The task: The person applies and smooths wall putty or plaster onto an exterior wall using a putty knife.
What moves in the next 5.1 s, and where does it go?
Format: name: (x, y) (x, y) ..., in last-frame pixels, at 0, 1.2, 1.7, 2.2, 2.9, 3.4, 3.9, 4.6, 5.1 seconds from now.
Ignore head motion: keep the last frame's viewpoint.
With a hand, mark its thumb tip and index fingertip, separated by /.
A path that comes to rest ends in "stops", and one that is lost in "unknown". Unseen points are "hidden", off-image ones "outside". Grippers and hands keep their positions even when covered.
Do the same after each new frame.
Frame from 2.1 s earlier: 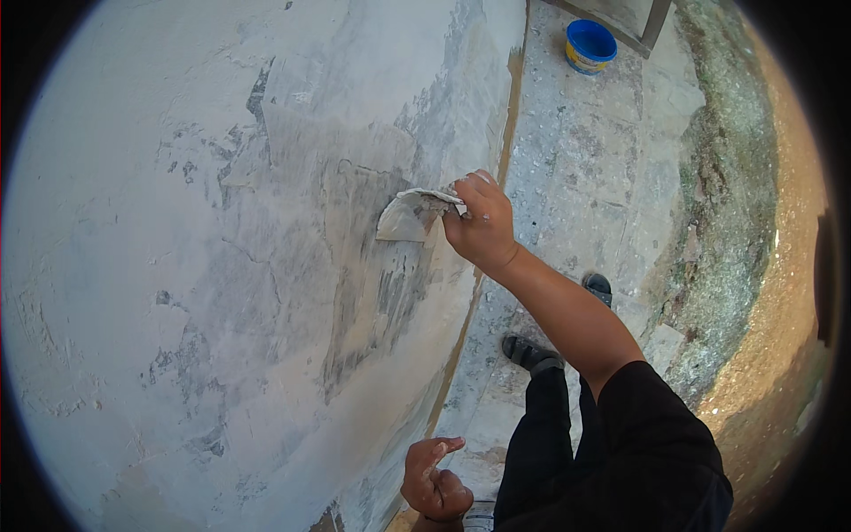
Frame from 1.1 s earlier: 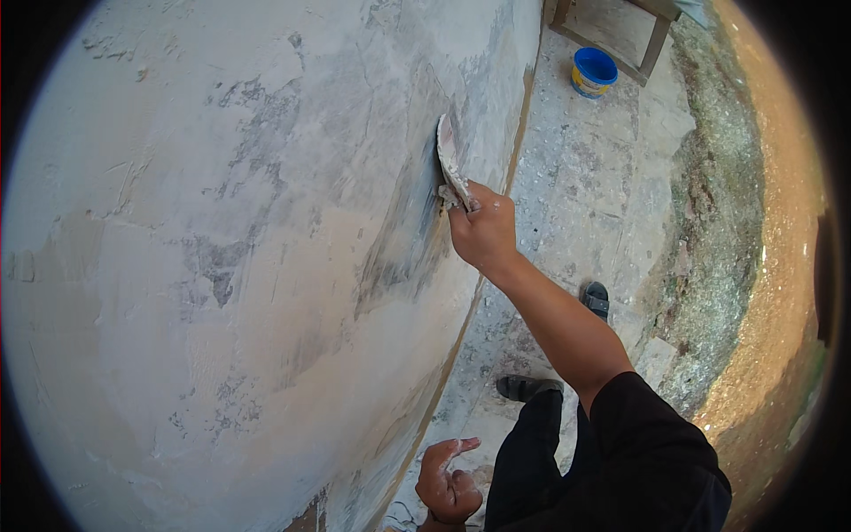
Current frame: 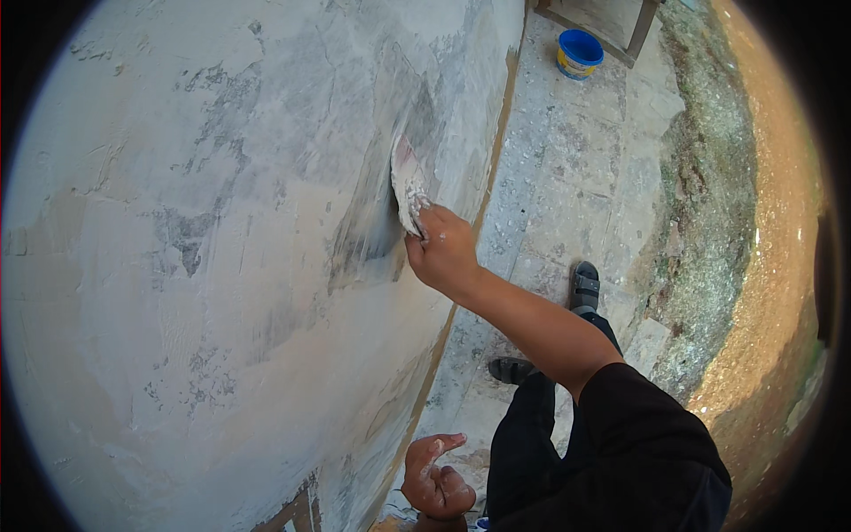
red putty knife coated in white plaster: (408, 184) (420, 158) (444, 295) (368, 321) outside hidden hidden hidden hidden
left hand: (447, 477)/(435, 438) (491, 444)/(490, 397) (464, 489)/(458, 454) (474, 522)/(465, 498) outside unknown
right hand: (415, 239)/(419, 229) (437, 204)/(433, 175) (467, 313)/(450, 295) (389, 354)/(383, 342) outside unknown

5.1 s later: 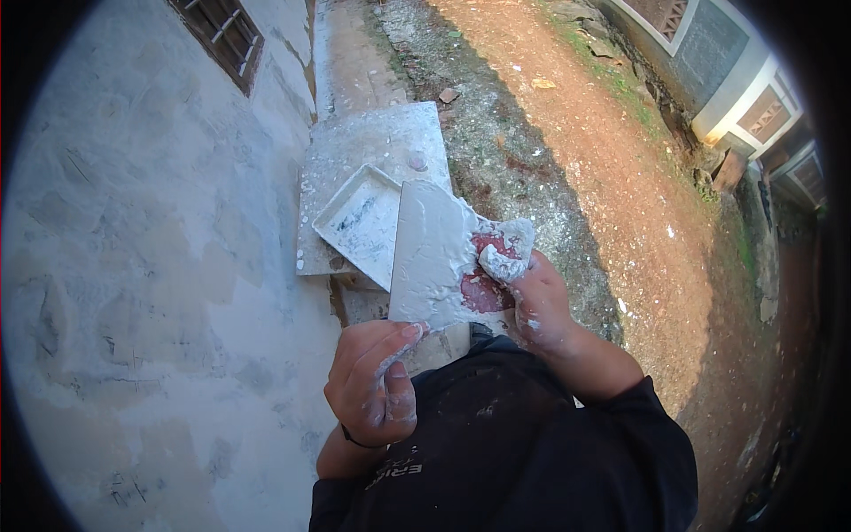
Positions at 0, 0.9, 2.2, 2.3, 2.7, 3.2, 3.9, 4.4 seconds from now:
red putty knife coated in white plaster: (452, 257) (476, 69) (328, 40) (318, 43) (303, 48) (292, 58) stops
left hand: (395, 362)/(401, 326) (437, 86)/(437, 71) (321, 36)/(319, 38) (310, 35)/(308, 37) (299, 34)/(292, 37) (303, 38)/(297, 41) (300, 35)/(296, 36) (303, 29)/(298, 31)
right hand: (493, 258)/(469, 242) (489, 62)/(482, 68) (332, 35)/(330, 39) (323, 38)/(321, 42) (306, 46)/(305, 48) (291, 59)/(292, 57) (291, 59)/(290, 58) (296, 51)/(293, 53)

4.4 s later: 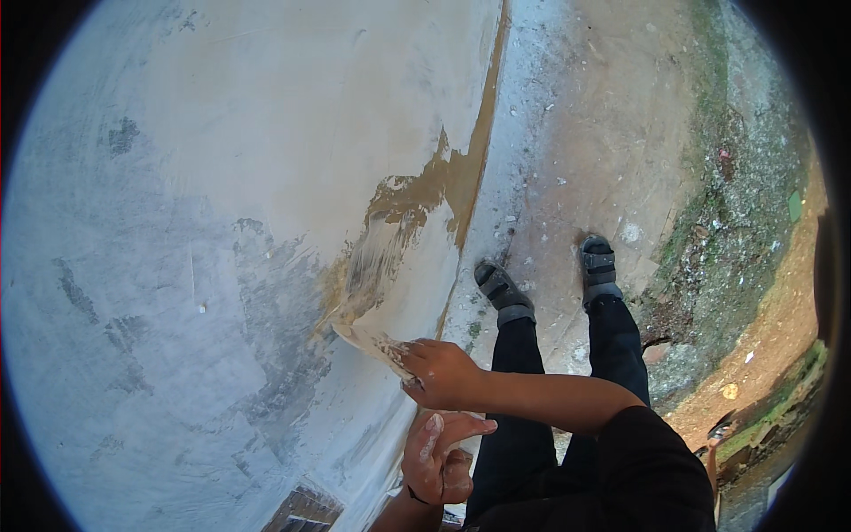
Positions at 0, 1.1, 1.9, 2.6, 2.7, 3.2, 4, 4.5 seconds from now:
red putty knife coated in white plaster: (372, 342) (383, 331) (395, 257) (438, 235) (432, 247) (396, 276) (380, 308) (455, 226)
left hand: (451, 458)/(425, 414) (416, 462)/(399, 421) (418, 462)/(410, 424) (421, 450)/(417, 409) (418, 452)/(411, 416) (422, 459)/(406, 420) (412, 459)/(388, 417) (409, 432)/(409, 406)
right hand: (408, 382)/(395, 355) (405, 354)/(392, 331) (401, 299)/(402, 283) (453, 242)/(451, 230) (436, 266)/(436, 254) (419, 294)/(413, 278) (405, 328)/(396, 309) (470, 235)/(465, 223)

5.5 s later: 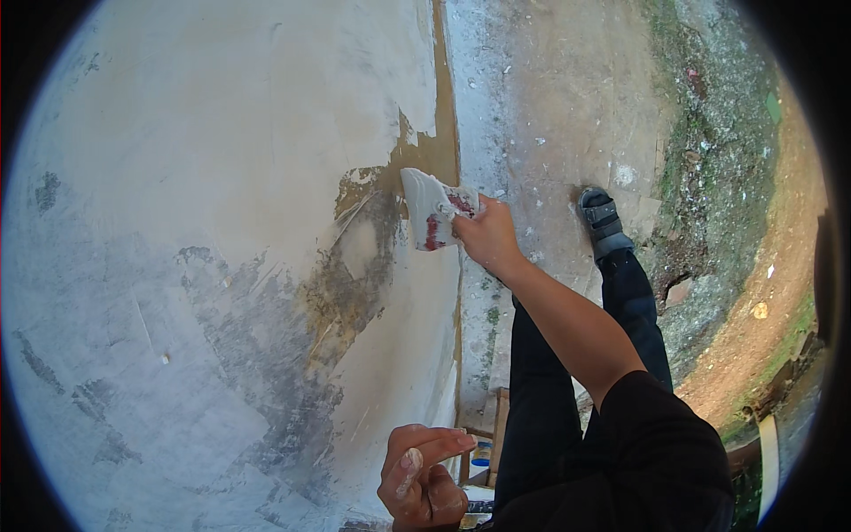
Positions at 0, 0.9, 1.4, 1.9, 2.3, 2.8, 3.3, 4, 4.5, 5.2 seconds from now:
red putty knife coated in white plaster: (435, 210) (435, 209) (351, 345) (439, 200) (350, 342) (436, 188) (392, 210) (358, 346) (446, 248) (428, 240)
left hand: (440, 473)/(397, 440) (436, 480)/(396, 455) (414, 513)/(372, 496) (429, 487)/(391, 464) (435, 508)/(401, 493) (443, 455)/(447, 421) (428, 444)/(408, 406) (485, 483)/(467, 445) (470, 457)/(467, 420) (429, 344)/(437, 325)
right hand: (452, 219)/(446, 206) (448, 216)/(445, 208) (388, 354)/(371, 330) (449, 213)/(447, 206) (383, 363)/(372, 339) (450, 203)/(446, 196) (396, 256)/(389, 248) (394, 377)/(388, 367) (473, 241)/(456, 235) (436, 246)/(436, 234)

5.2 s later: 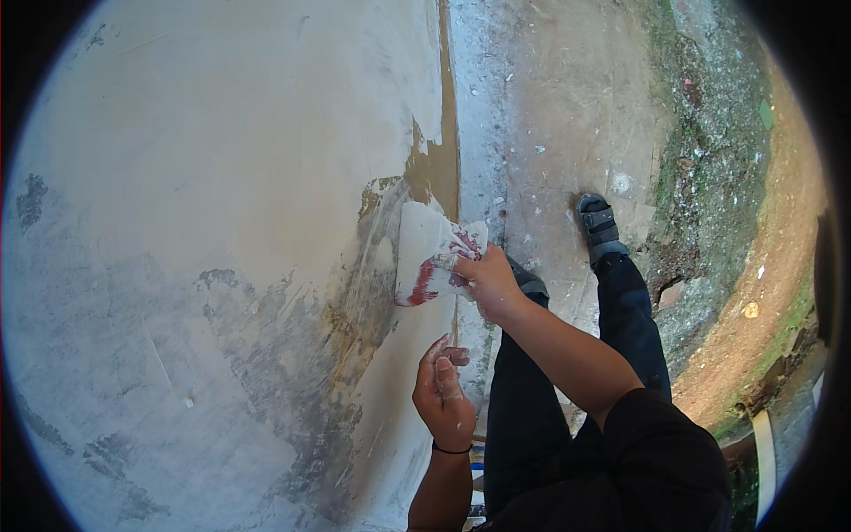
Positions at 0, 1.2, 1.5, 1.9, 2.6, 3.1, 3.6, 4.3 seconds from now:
red putty knife coated in white plaster: (435, 253) (412, 219) (416, 276) (416, 199) (398, 224) (420, 203) (423, 188) outside
left hand: (443, 359)/(448, 339) (460, 371)/(443, 334) (457, 386)/(439, 335) (457, 383)/(446, 339) (430, 471)/(418, 416) (465, 476)/(454, 433) (477, 496)/(467, 454) outside
right hand: (444, 259)/(443, 246) (423, 263)/(422, 255) (445, 289)/(430, 275) (431, 194)/(428, 182) (409, 272)/(404, 268) (432, 203)/(427, 192) (429, 209)/(430, 208) outside

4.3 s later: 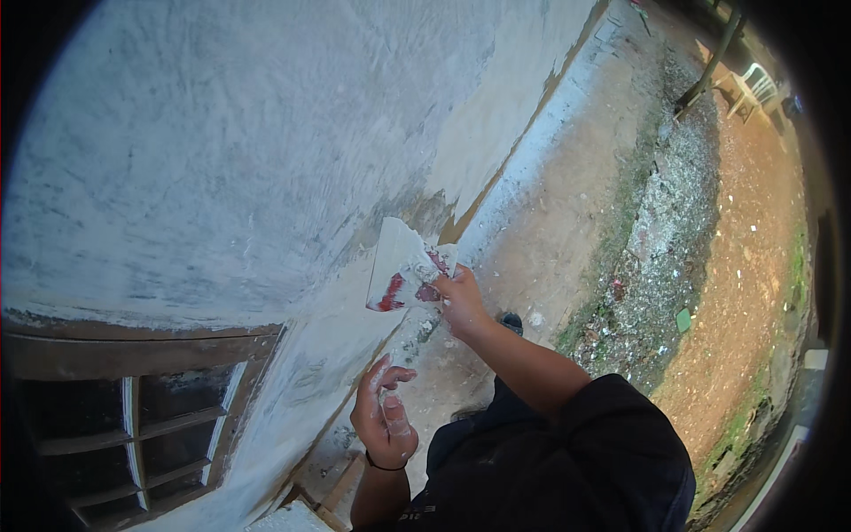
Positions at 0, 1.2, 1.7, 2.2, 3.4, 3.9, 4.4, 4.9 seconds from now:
red putty knife coated in white plaster: (407, 266) outside outside outside outside outside outside outside
left hand: (384, 399)/(379, 360) outside outside outside outside outside outside outside
right hand: (425, 279)/(416, 267) outside outside outside outside outside outside outside

